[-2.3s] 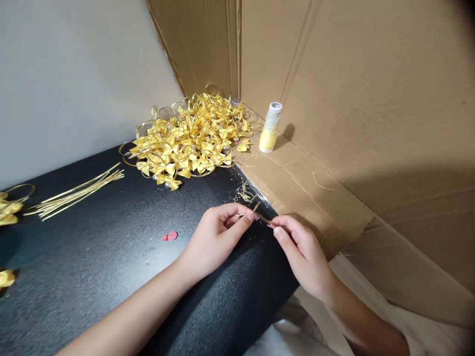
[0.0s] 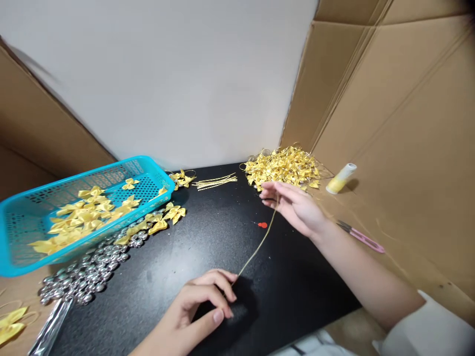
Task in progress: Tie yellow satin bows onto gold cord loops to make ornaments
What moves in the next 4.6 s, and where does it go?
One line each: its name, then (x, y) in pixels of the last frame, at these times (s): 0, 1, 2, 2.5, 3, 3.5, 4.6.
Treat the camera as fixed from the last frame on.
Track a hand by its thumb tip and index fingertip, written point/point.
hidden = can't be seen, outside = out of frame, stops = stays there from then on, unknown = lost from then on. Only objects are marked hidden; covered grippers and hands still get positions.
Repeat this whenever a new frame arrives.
gold cord: (260, 244) (252, 203) (269, 201) (289, 201) (285, 197) (284, 196) (252, 198)
left hand: (226, 313)/(232, 327) (253, 205)/(251, 226) (236, 260)/(241, 270) (242, 264)/(243, 265) (278, 262)/(280, 238) (266, 283)/(274, 252) (258, 298)/(269, 266)
right hand: (272, 183)/(263, 187) (259, 161)/(253, 161) (298, 147)/(296, 147) (307, 144)/(305, 143) (302, 133)/(296, 133) (292, 137)/(288, 139) (231, 152)/(232, 156)

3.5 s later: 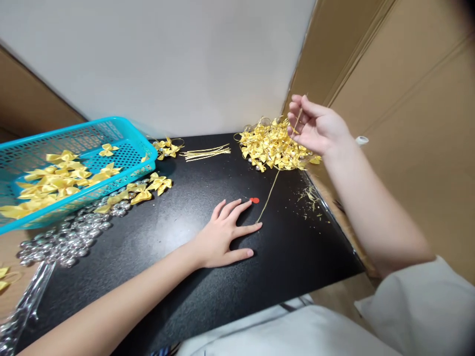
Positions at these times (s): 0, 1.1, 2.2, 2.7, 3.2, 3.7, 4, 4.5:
gold cord: (279, 170) (243, 170) (250, 167) (247, 176) (231, 195) (233, 192) (231, 191) (228, 194)
left hand: (252, 255)/(263, 227) (243, 267)/(256, 240) (243, 216)/(243, 232) (240, 238)/(239, 251) (223, 259)/(213, 274) (209, 272)/(209, 259) (210, 275)/(223, 252) (207, 277)/(225, 257)
right hand: (298, 97)/(291, 99) (222, 116)/(223, 121) (259, 89)/(258, 98) (249, 110)/(250, 114) (230, 131)/(233, 136) (226, 137)/(228, 142) (227, 137)/(228, 142) (224, 135)/(229, 138)

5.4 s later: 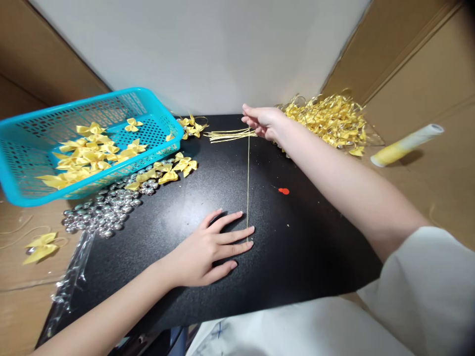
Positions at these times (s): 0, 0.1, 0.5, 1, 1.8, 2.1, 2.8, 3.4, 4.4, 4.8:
gold cord: (248, 182) (247, 182) (245, 182) (248, 179) (249, 177) (247, 179) (245, 179) (240, 170) (280, 129) (276, 147)
left hand: (231, 261)/(254, 247) (231, 261)/(254, 247) (230, 261)/(253, 247) (231, 261)/(253, 246) (231, 261)/(253, 242) (231, 261)/(253, 243) (230, 262)/(254, 244) (222, 218)/(233, 201) (251, 195)/(245, 209) (251, 208)/(251, 214)
right hand: (242, 103)/(245, 114) (244, 105)/(245, 114) (244, 122)/(242, 120) (245, 121)/(243, 119) (249, 115)/(247, 114) (245, 120)/(246, 119) (241, 118)/(244, 118) (237, 105)/(239, 108) (320, 32)/(326, 34) (306, 65)/(315, 71)

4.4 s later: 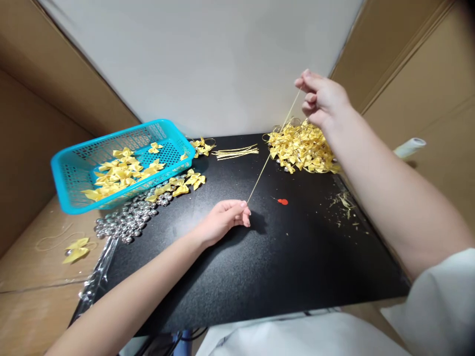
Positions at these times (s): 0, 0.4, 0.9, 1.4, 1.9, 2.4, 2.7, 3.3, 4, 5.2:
gold cord: (273, 148) (272, 163) (270, 170) (262, 205) (258, 218) (258, 230) (259, 231) (262, 238) (265, 211) (264, 208)
yellow satin bow: (197, 179) (197, 179) (197, 179) (197, 179) (197, 179) (200, 180) (219, 179) (262, 221) (266, 226) (265, 228)
left hand: (250, 204)/(246, 217) (250, 216)/(251, 222) (257, 229)/(257, 238) (248, 272)/(252, 280) (239, 265)/(237, 259) (196, 180)/(197, 183) (218, 183)/(219, 184) (263, 229)/(260, 219) (265, 233)/(264, 219) (265, 235)/(265, 220)
right hand: (301, 75)/(305, 77) (294, 97)/(301, 101) (287, 105)/(289, 108) (264, 133)/(269, 134) (252, 151)/(257, 155) (264, 189)/(268, 195) (272, 211)/(271, 214) (272, 225)/(272, 232) (271, 228)/(271, 236) (270, 228)/(270, 238)

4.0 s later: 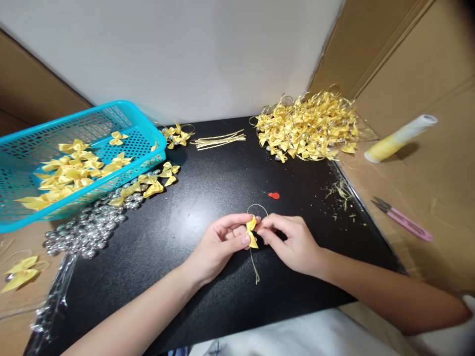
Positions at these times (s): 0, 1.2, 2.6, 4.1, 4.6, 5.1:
gold cord: (252, 210) (251, 207) (251, 208) (249, 210) (249, 210) (250, 250)
left hand: (252, 239)/(251, 220) (251, 242)/(252, 222) (251, 240)/(252, 224) (256, 247)/(254, 233) (253, 243)/(252, 227) (253, 233)/(253, 218)
right hand: (260, 230)/(260, 240) (258, 231)/(258, 242) (257, 233)/(257, 243) (255, 237)/(259, 246) (254, 232)/(256, 241) (256, 230)/(253, 228)

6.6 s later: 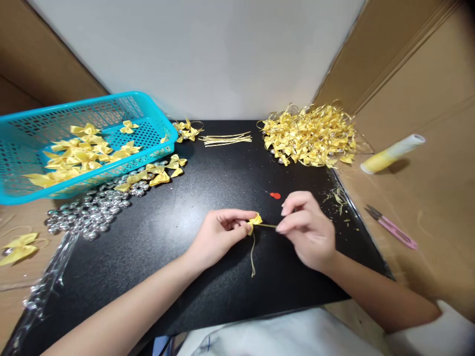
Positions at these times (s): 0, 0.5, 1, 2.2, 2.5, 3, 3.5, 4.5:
gold cord: (255, 235) (340, 188) (325, 182) (278, 203) (265, 200) (260, 200) stops
yellow satin bow: (254, 222) (244, 211) (232, 198) (226, 195) stops
small silver bell: hidden hidden hidden hidden (189, 193) (247, 221) (253, 221) (254, 224)
left hand: (257, 229)/(257, 218) (246, 217)/(248, 208) (226, 204)/(235, 195) (147, 194)/(137, 197) (192, 197)/(189, 198) (246, 213)/(252, 217) (256, 228)/(256, 216) (253, 228)/(258, 226)

